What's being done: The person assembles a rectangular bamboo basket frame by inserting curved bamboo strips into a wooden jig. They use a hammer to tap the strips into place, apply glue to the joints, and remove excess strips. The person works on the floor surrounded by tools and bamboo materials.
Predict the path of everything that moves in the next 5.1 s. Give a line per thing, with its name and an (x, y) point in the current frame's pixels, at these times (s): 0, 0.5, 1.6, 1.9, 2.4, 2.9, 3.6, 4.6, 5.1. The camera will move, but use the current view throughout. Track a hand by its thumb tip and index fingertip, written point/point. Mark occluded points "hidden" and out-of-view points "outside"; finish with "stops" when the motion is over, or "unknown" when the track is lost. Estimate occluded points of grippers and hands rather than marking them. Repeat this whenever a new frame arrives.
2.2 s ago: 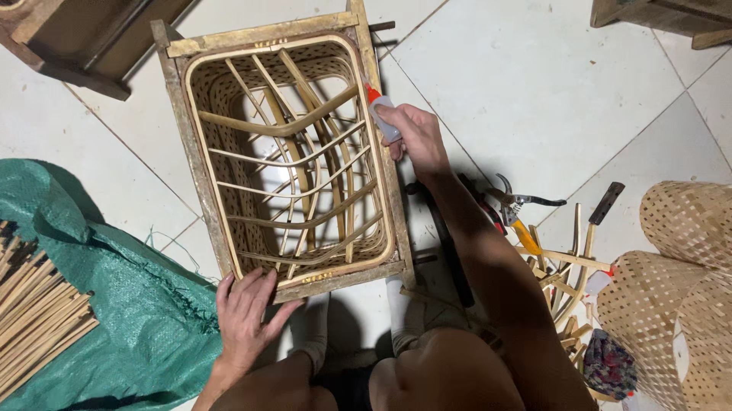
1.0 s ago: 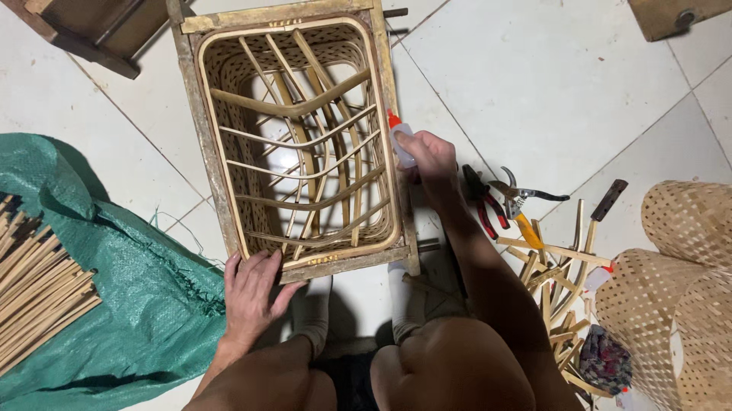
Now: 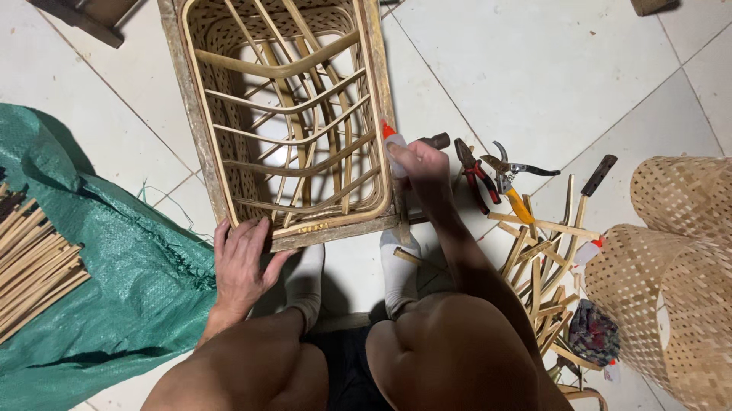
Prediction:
small glue bottle with red cap: (395, 151) (400, 185) (425, 235) (416, 223) (416, 223) (389, 225) (371, 234) (326, 240) (296, 246)
wooden jig with bamboo basket: (286, 108) (286, 110) (294, 147) (295, 142) (293, 141) (295, 140) (297, 141) (294, 140) (290, 134)
left hand: (291, 250)/(264, 219) (291, 249)/(263, 219) (270, 245)/(218, 218) (249, 234)/(224, 209) (251, 233)/(222, 210) (251, 233)/(222, 209) (240, 230)/(219, 209) (225, 229)/(207, 212) (219, 230)/(207, 212)
right hand: (396, 148)/(401, 166) (401, 187)/(401, 200) (421, 249)/(431, 223) (424, 237)/(417, 211) (426, 239)/(418, 215) (404, 241)/(392, 218) (377, 246)/(372, 226) (334, 252)/(326, 233) (311, 257)/(295, 239)

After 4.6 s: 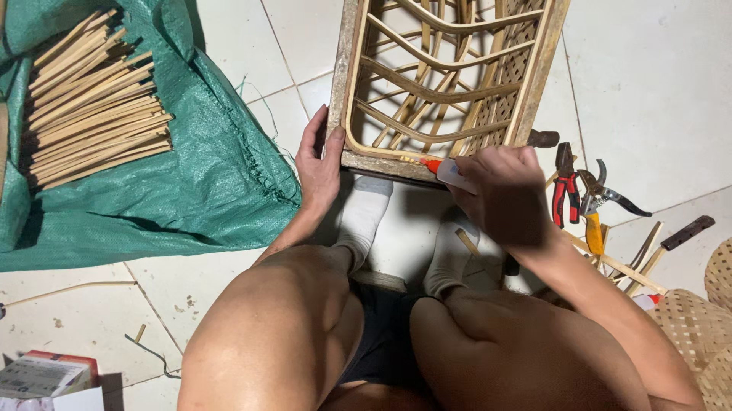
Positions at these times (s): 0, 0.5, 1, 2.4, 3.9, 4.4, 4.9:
small glue bottle with red cap: (452, 174) (419, 167) (441, 166) (358, 61) outside outside outside
wooden jig with bamboo basket: (446, 69) (447, 60) (448, 58) (453, 55) (457, 35) (458, 28) (453, 31)
left hand: (339, 130)/(325, 107) (332, 128)/(324, 108) (333, 127)/(324, 107) (319, 126)/(323, 110) (330, 125)/(328, 110) stops
right hand: (451, 190)/(458, 165) (425, 185)/(426, 158) (446, 185)/(449, 158) (383, 35)/(354, 27) outside outside outside

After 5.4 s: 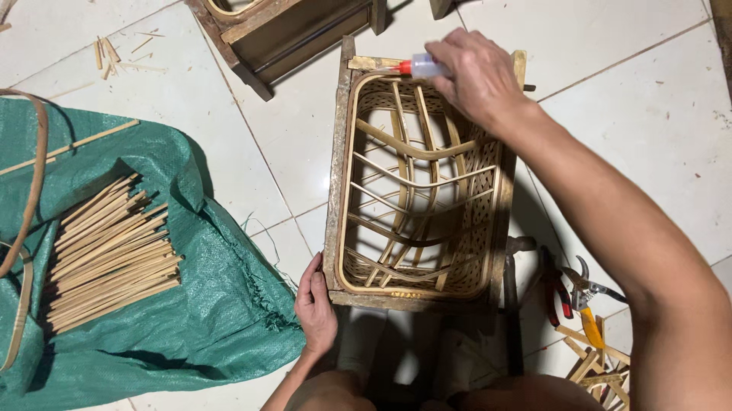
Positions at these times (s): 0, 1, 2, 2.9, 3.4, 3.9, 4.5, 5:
small glue bottle with red cap: (423, 66) (413, 59) (475, 87) (534, 102) (521, 169) (526, 172) (523, 153) (510, 223)
wooden jig with bamboo basket: (423, 183) (425, 183) (423, 186) (417, 187) (407, 179) stops
right hand: (436, 71)/(431, 47) (442, 51)/(427, 39) (489, 99)/(491, 73) (537, 114)/(549, 94) (528, 168)/(516, 182) (529, 170)/(520, 185) (528, 153)/(520, 166) (514, 227)/(509, 242)

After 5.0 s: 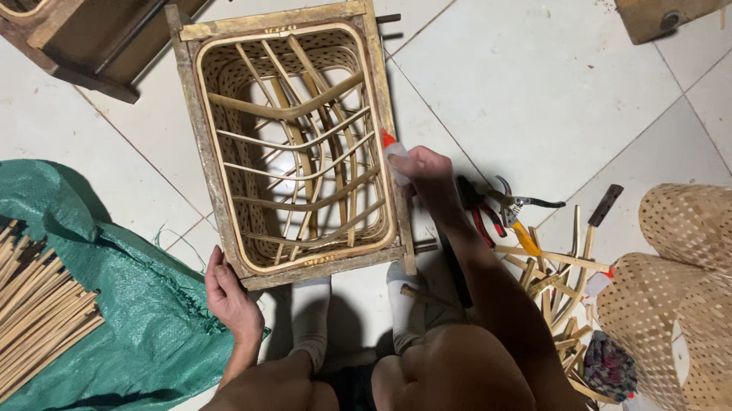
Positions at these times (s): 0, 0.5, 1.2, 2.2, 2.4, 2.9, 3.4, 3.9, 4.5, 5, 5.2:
small glue bottle with red cap: (396, 158) (405, 192) (416, 242) (429, 272) (423, 265) (434, 246) (432, 230) (417, 258) (392, 265) (360, 269) (357, 269)
wooden jig with bamboo basket: (295, 146) (297, 150) (299, 157) (317, 165) (311, 167) (314, 174) (310, 173) (318, 172) (316, 177) stops
left hand: (218, 268)/(218, 250) (219, 272)/(216, 252) (224, 271)/(220, 253) (224, 237)/(210, 219) (238, 244)/(212, 225) (250, 254)/(230, 233) (251, 255)/(230, 234) (280, 268)/(244, 244) (280, 268)/(243, 244) (276, 272)/(240, 245) (271, 271)/(239, 244)
right hand: (398, 160)/(403, 177) (404, 190)/(406, 202) (416, 239)/(417, 248) (433, 288)/(435, 260) (431, 280)/(432, 254) (447, 254)/(437, 237) (453, 232)/(437, 219) (429, 273)/(421, 250) (407, 281)/(397, 261) (379, 285)/(362, 265) (375, 285)/(358, 265)

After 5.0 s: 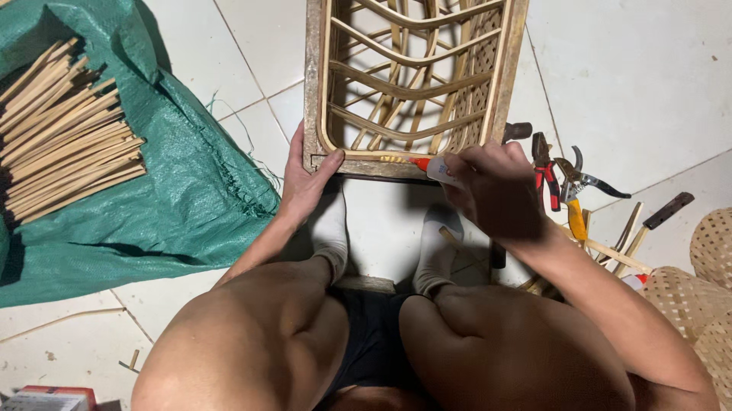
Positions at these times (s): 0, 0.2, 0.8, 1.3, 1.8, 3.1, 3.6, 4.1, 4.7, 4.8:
small glue bottle with red cap: (440, 170) (439, 168) (419, 155) (339, 74) (324, 68) outside outside outside (625, 85) (628, 93)
wooden jig with bamboo basket: (412, 66) (412, 63) (420, 51) (417, 33) (423, 35) (422, 35) (424, 29) (416, 32) (408, 36) (402, 36)
left hand: (341, 155)/(308, 120) (335, 153)/(306, 119) (320, 145)/(309, 119) (326, 149)/(305, 123) (331, 147)/(307, 122) (333, 152)/(311, 124) (333, 151)/(309, 121) (330, 150)/(309, 121) (348, 174)/(297, 114) (346, 175)/(294, 112)
right hand: (451, 194)/(448, 164) (448, 192)/(445, 162) (432, 169)/(429, 139) (366, 51)/(332, 47) (346, 38)/(316, 34) outside outside unknown

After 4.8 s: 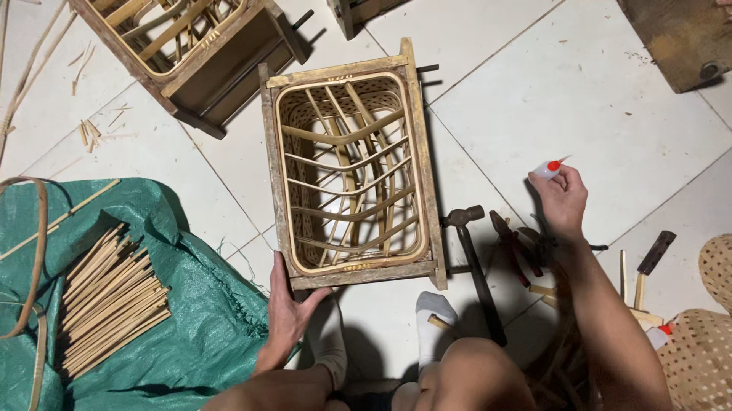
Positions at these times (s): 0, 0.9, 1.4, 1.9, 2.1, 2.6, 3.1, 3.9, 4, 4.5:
small glue bottle with red cap: (547, 170) (354, 87) (367, 82) (443, 82) (553, 162) (595, 216) stops
wooden jig with bamboo basket: (349, 174) (368, 180) (370, 179) (352, 179) (336, 169) (338, 170) (371, 167) (390, 204) (385, 208) (375, 200)
wooden jig with bamboo basket: (189, 40) (189, 40) (189, 40) (189, 40) (189, 40) (189, 40) (189, 40) (201, 9) (197, 6) (209, 2)
left hand: (328, 291)/(274, 251) (317, 301)/(287, 265) (320, 301)/(290, 267) (311, 296)/(284, 266) (299, 286)/(278, 257) (303, 297)/(279, 265) (214, 224)/(190, 214) (213, 86)/(171, 51) (206, 76)/(162, 43) (264, 78)/(235, 41)
right hand: (530, 174)/(542, 166) (372, 94)/(362, 72) (385, 92)/(377, 70) (443, 105)/(452, 85) (534, 164)/(550, 157) (582, 229)/(609, 227) (446, 287)/(451, 260) (464, 302)/(471, 270) (461, 310)/(469, 274) (453, 286)/(461, 247)

